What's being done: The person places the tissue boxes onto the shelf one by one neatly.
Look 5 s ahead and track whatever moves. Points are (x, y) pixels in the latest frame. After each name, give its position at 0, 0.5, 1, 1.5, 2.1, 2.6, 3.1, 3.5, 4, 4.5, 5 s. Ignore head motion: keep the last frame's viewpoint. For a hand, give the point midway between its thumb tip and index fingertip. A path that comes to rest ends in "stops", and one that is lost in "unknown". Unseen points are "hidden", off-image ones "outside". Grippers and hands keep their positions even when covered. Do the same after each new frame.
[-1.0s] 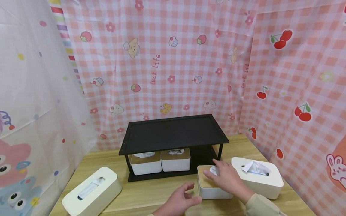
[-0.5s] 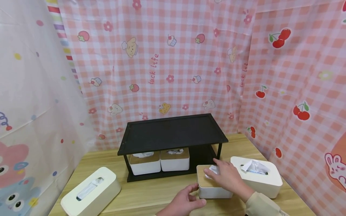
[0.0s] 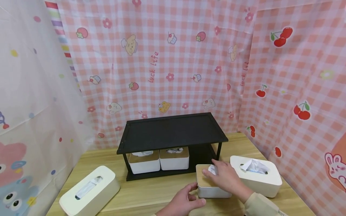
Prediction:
small white tissue box with wooden lid: (213, 181) (205, 184) (197, 185) (196, 184) (190, 185) (187, 184) (187, 184) (187, 183) (192, 180) (199, 177) (206, 171)
left hand: (199, 186) (192, 185) (183, 183) (179, 183) (175, 185) (173, 186) (172, 185) (173, 184) (177, 180) (185, 173) (191, 169)
right hand: (205, 163) (196, 166) (190, 166) (203, 168) (201, 180) (200, 177) (201, 175) (201, 175) (205, 173) (211, 171) (216, 169)

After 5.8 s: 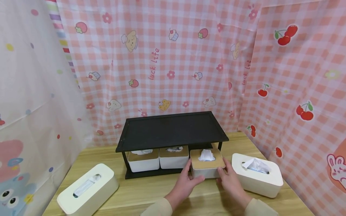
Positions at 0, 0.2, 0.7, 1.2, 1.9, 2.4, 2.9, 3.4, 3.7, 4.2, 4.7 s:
small white tissue box with wooden lid: (207, 163) (207, 162) (207, 161) (207, 159) (206, 159) (206, 159) (205, 157) stops
right hand: (218, 159) (218, 158) (218, 157) (217, 156) (216, 158) (216, 159) (213, 156) (212, 153) stops

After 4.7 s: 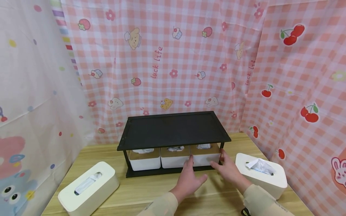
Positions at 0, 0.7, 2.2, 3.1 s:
left hand: (197, 162) (182, 167) (136, 182) (107, 186)
right hand: (213, 152) (208, 157) (168, 168) (149, 172)

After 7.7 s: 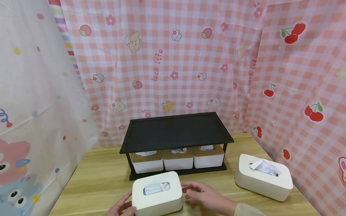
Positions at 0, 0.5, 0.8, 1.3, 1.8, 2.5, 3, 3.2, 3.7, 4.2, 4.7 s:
left hand: (136, 193) (142, 192) (141, 191) (141, 189) (141, 188) (140, 187) (139, 187) (139, 187) (139, 188) (136, 186) (132, 184)
right hand: (182, 183) (186, 183) (185, 182) (184, 179) (184, 179) (184, 175) (182, 176) (182, 176) (181, 177) (180, 176) (178, 172)

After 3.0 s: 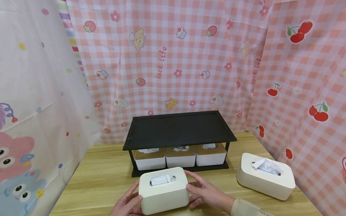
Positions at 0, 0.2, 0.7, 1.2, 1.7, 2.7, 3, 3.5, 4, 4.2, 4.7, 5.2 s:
long cream tissue box: (164, 190) (164, 190) (163, 190) (161, 190) (158, 185) (152, 168) (151, 158) (153, 147) (152, 141) (152, 139) (150, 136) (150, 135)
left hand: (142, 184) (142, 184) (141, 184) (139, 183) (135, 180) (126, 164) (125, 154) (128, 141) (128, 135) (127, 133) (128, 132) (129, 131)
right hand: (185, 173) (184, 174) (184, 174) (183, 173) (181, 170) (177, 154) (178, 146) (177, 136) (175, 130) (174, 128) (172, 126) (172, 125)

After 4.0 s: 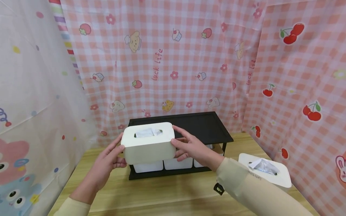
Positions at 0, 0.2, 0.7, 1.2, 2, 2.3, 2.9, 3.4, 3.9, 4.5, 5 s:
long cream tissue box: (149, 143) (148, 141) (147, 138) (147, 137) (146, 134) (145, 133) (145, 131) stops
left hand: (124, 137) (124, 136) (124, 134) (125, 133) (125, 130) (119, 127) (120, 125) (122, 124) (122, 125) (121, 129) (127, 144)
right hand: (172, 131) (171, 130) (168, 128) (169, 127) (167, 126) (167, 126) (166, 125) (166, 124) (165, 126) (167, 133) (174, 141)

